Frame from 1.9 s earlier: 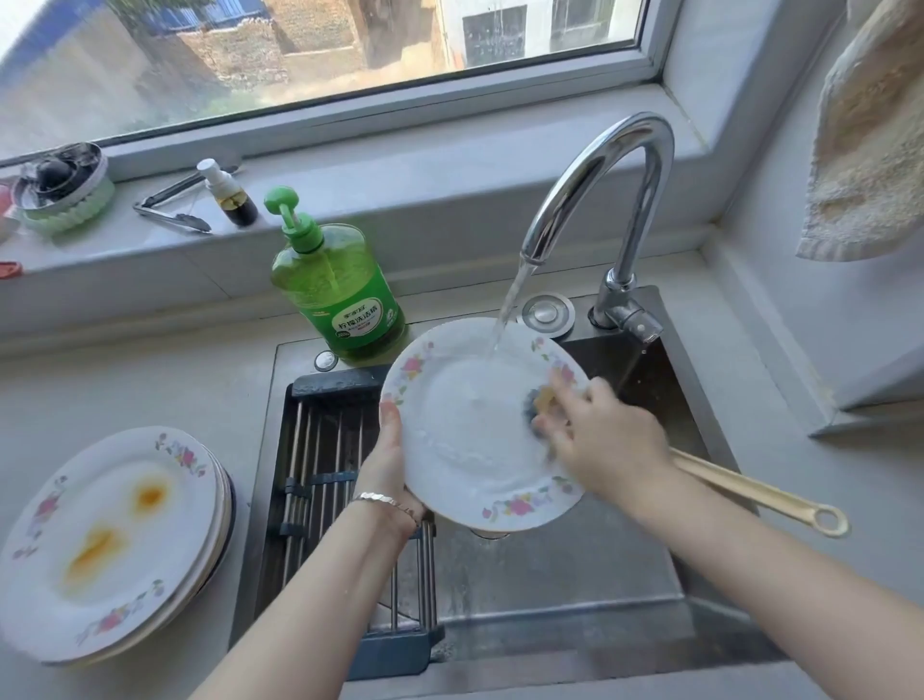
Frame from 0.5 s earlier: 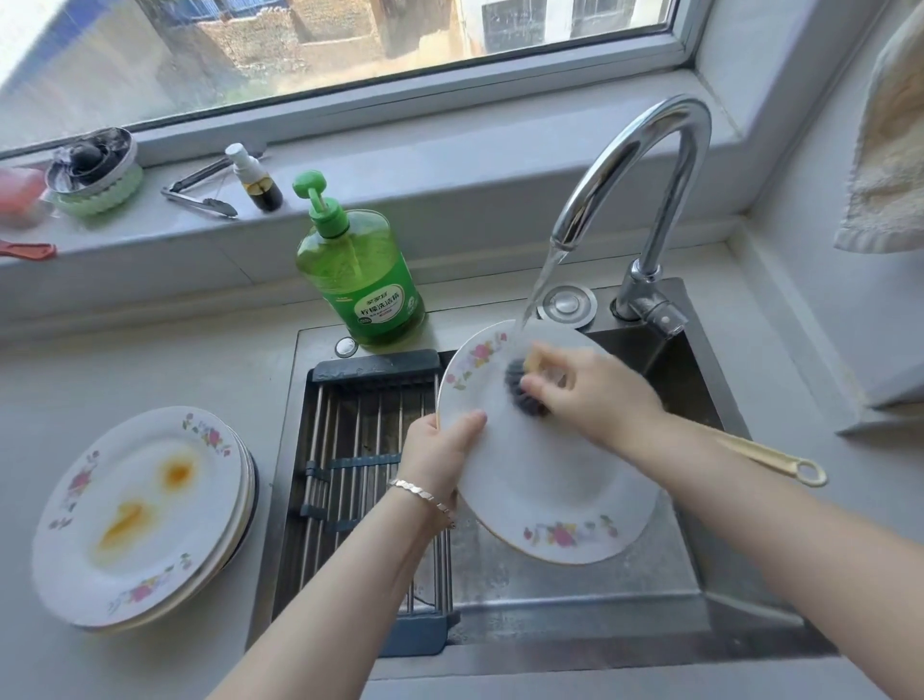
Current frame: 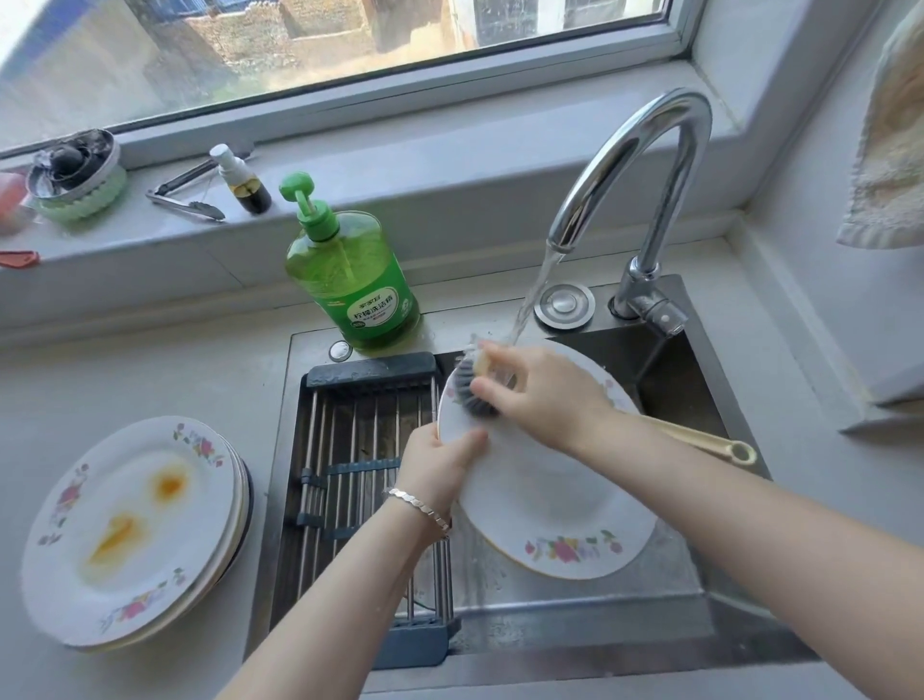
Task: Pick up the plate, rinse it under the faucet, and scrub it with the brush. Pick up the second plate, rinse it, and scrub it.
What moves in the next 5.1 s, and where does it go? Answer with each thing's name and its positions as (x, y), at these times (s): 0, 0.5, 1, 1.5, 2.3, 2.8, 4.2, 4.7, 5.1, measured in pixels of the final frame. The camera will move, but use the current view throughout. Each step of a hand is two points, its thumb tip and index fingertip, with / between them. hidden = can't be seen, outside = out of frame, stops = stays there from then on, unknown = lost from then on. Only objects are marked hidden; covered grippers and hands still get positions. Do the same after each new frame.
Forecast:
white floral plate: (549, 459) (509, 416) (509, 421) (497, 431) (404, 483) (400, 508) (385, 516) stops
white floral plate with sauce stains: (129, 530) (129, 530) (129, 530) (129, 530) (129, 530) (129, 530) (152, 520) (128, 520) (210, 473)
long-handled dish brush: (606, 413) (736, 491) (674, 416) (685, 504) (515, 536) (486, 532) (301, 544) (273, 554) (382, 500)
left hand: (495, 431)/(493, 434) (468, 402)/(463, 402) (459, 401)/(463, 399) (474, 388)/(461, 427) (298, 495)/(322, 522) (311, 534)/(318, 473) (70, 530)/(28, 522) (15, 505)/(28, 535) (53, 439)/(121, 470)
right hand: (475, 377)/(468, 349) (585, 452)/(580, 444) (612, 318)/(629, 321) (593, 442)/(615, 431) (469, 467)/(480, 472) (446, 486)/(452, 479) (254, 497)/(253, 497) (226, 500)/(230, 499) (330, 441)/(324, 439)

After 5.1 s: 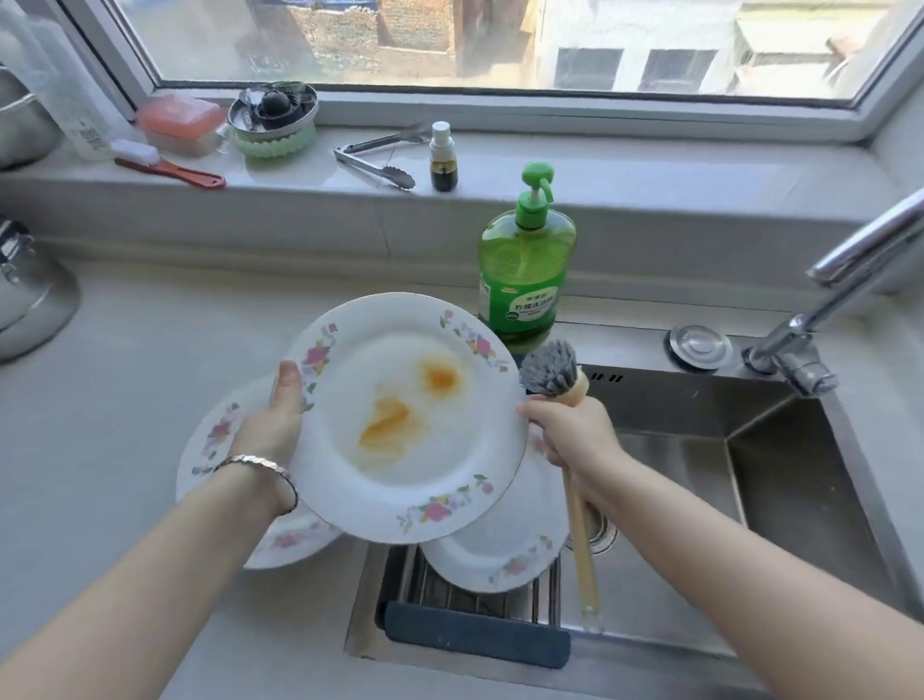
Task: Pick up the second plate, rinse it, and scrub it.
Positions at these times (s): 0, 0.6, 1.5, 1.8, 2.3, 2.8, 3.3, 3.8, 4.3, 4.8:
white floral plate with sauce stains: (400, 417) (692, 450) (700, 422) (711, 432) (733, 420) (730, 406) (742, 455) (693, 427) (703, 425) (708, 417)
long-handled dish brush: (573, 483) (886, 471) (874, 386) (911, 447) (906, 487) outside (848, 442) outside (833, 472) (822, 558)
chrome faucet handle: (808, 374) (833, 374) (899, 371) (899, 371) (899, 371) (899, 371) (899, 371) (899, 371) (859, 377) (825, 378)
left hand: (285, 347)/(306, 394) (612, 362)/(597, 415) (624, 344)/(609, 394) (635, 354)/(624, 403) (647, 347)/(667, 406) (645, 332)/(664, 393) (658, 365)/(659, 415) (621, 352)/(621, 392) (645, 345)/(649, 409) (685, 334)/(662, 403)
right hand: (522, 415)/(521, 412) (839, 372)/(847, 394) (837, 356)/(871, 335) (767, 379)/(757, 348) (750, 441)/(736, 393) (758, 476)/(741, 427) (709, 385)/(698, 340) (819, 450)/(834, 445) (795, 374)/(809, 370) (726, 480)/(754, 478)

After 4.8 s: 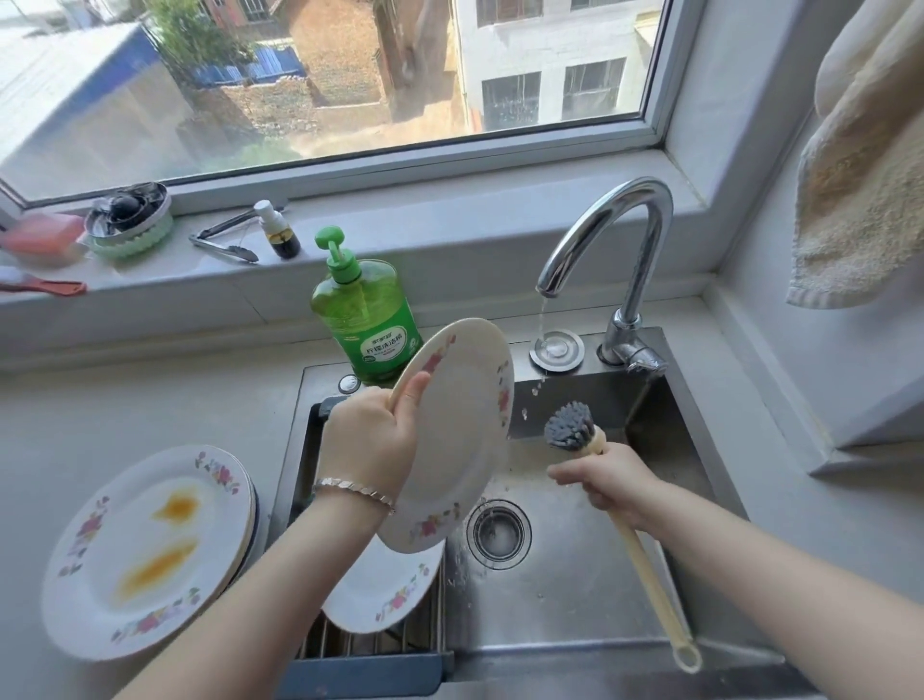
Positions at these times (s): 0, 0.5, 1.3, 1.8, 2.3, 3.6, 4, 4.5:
white floral plate with sauce stains: (445, 434) (386, 382) (375, 350) (397, 369) (468, 481) (560, 538) (556, 545) (522, 508)
long-handled dish brush: (627, 534) (479, 440) (458, 401) (483, 413) (580, 500) (675, 460) (633, 483) (711, 471)
left hand: (414, 365)/(393, 432) (281, 369)/(302, 405) (334, 220)/(335, 240) (331, 221)/(338, 208) (349, 381)/(378, 422) (473, 444)/(453, 504) (465, 450)/(446, 506) (443, 428)/(418, 488)
right hand: (545, 478)/(568, 471) (447, 362)/(443, 369) (433, 324)/(423, 325) (452, 339)/(443, 340) (523, 429)/(511, 435) (542, 410)/(537, 373) (495, 483)/(478, 447) (574, 427)/(570, 392)

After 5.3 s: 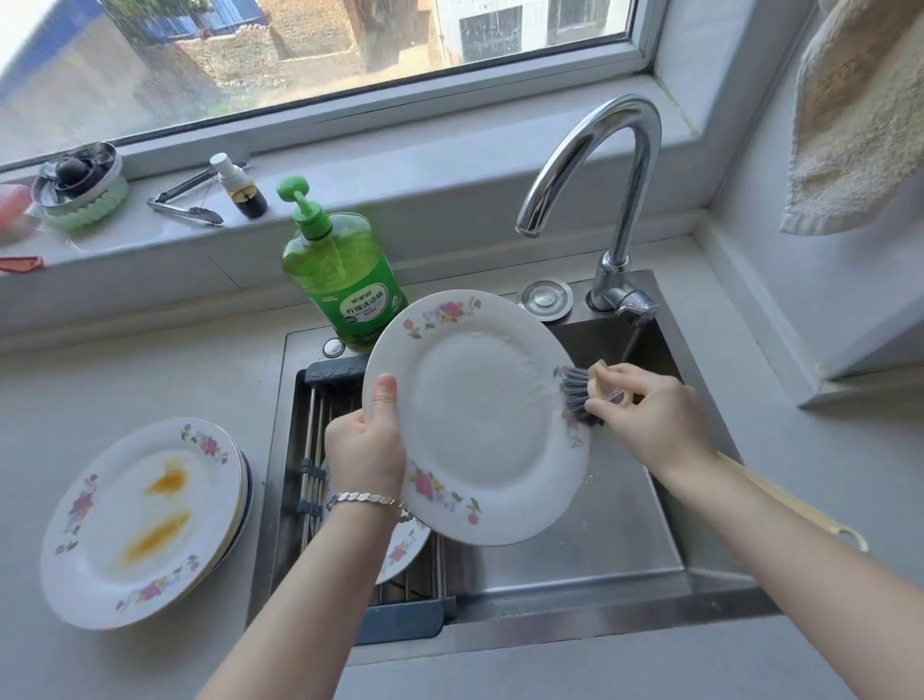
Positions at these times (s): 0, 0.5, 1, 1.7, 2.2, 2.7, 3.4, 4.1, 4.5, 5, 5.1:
white floral plate with sauce stains: (476, 417) (470, 393) (528, 448) (530, 486) (506, 462) (497, 430) (459, 385) (423, 371) (466, 405) (446, 409) (451, 419)
long-handled dish brush: (715, 462) (617, 500) (673, 471) (604, 452) (620, 433) (650, 405) (648, 467) (661, 486) (587, 464) (650, 464) (657, 445)
left hand: (388, 376)/(382, 441) (366, 383)/(399, 430) (410, 369)/(426, 391) (497, 441)/(480, 450) (470, 431)/(462, 440) (459, 416)/(441, 419) (412, 390)/(394, 392) (385, 375)/(370, 395) (396, 380)/(400, 426) (342, 386)/(378, 438) (345, 398)/(377, 442)
right hand: (581, 407)/(583, 371) (599, 377)/(599, 408) (582, 412)/(567, 403) (473, 413)/(476, 370) (496, 379)/(507, 330) (556, 336)/(572, 297) (509, 435)/(511, 381) (514, 436)/(522, 389) (437, 453)/(435, 403) (504, 455)/(497, 415) (561, 401)/(574, 378)

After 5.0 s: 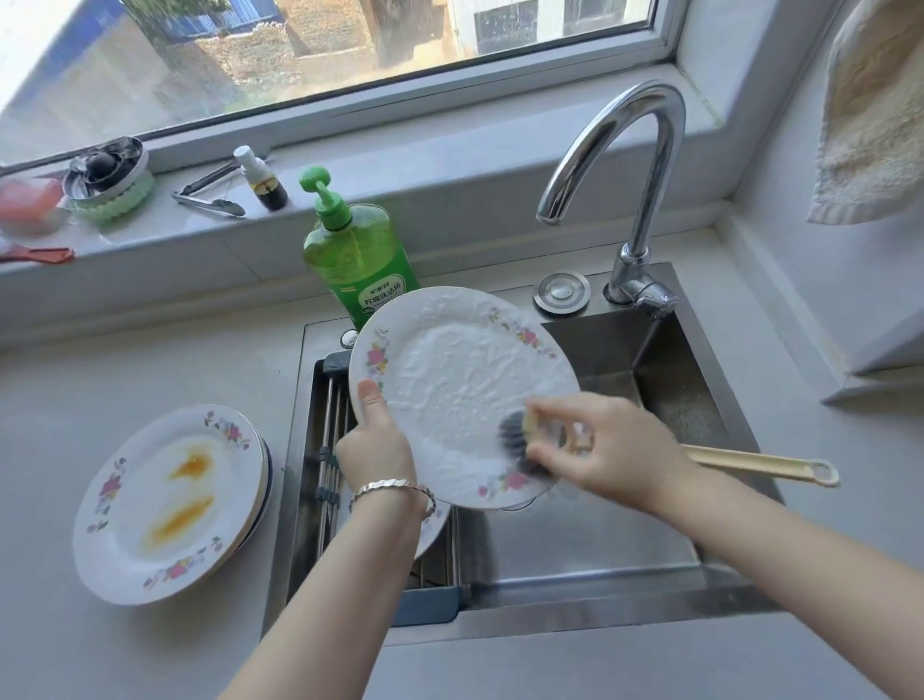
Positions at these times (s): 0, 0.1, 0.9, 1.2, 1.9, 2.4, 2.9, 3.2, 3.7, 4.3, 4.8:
white floral plate with sauce stains: (465, 397) (469, 406) (560, 403) (549, 401) (530, 460) (526, 453) (508, 410) (504, 396) (546, 470) (511, 419) (516, 435)
long-handled dish brush: (670, 453) (677, 436) (678, 483) (715, 452) (645, 414) (649, 408) (676, 426) (660, 501) (689, 487) (665, 425) (677, 429)
left hand: (363, 372)/(398, 424) (365, 385)/(397, 428) (532, 450)/(549, 417) (516, 442)/(519, 463) (529, 450)/(505, 455) (509, 447)/(505, 436) (483, 420)/(478, 398) (470, 408)/(459, 390) (459, 387)/(481, 423) (454, 361)/(459, 398) (456, 376)/(460, 411)
right hand: (522, 442)/(515, 403) (579, 391)/(592, 368) (629, 393)/(643, 387) (654, 304)/(646, 340) (544, 358)/(551, 352) (559, 359)/(567, 356) (598, 378)/(606, 383) (617, 369)/(612, 394) (606, 388)/(567, 402) (503, 390)/(501, 347) (536, 381)/(540, 334)

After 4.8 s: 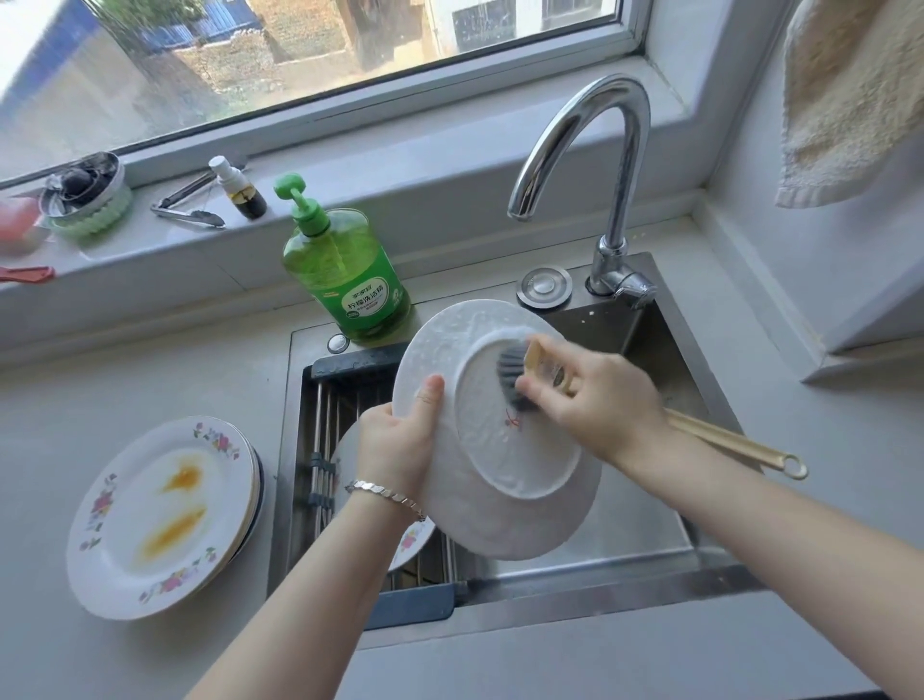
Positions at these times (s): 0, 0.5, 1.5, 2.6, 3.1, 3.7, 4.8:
white floral plate with sauce stains: (498, 429) (485, 408) (424, 376) (510, 442) (537, 441) (519, 378) (506, 354)
long-handled dish brush: (654, 414) (689, 432) (633, 450) (717, 427) (684, 374) (663, 333) (652, 347)
left hand: (436, 374)/(442, 408) (421, 358)/(425, 395) (350, 347)/(354, 394) (466, 379)/(458, 408) (525, 380)/(501, 413) (500, 325)/(487, 360) (464, 304)/(461, 325)
right hand: (515, 374)/(518, 329) (556, 371)/(559, 346) (536, 400)/(543, 388) (584, 373)/(582, 362) (558, 322)/(560, 318) (610, 280)/(636, 323) (590, 310)/(599, 341)

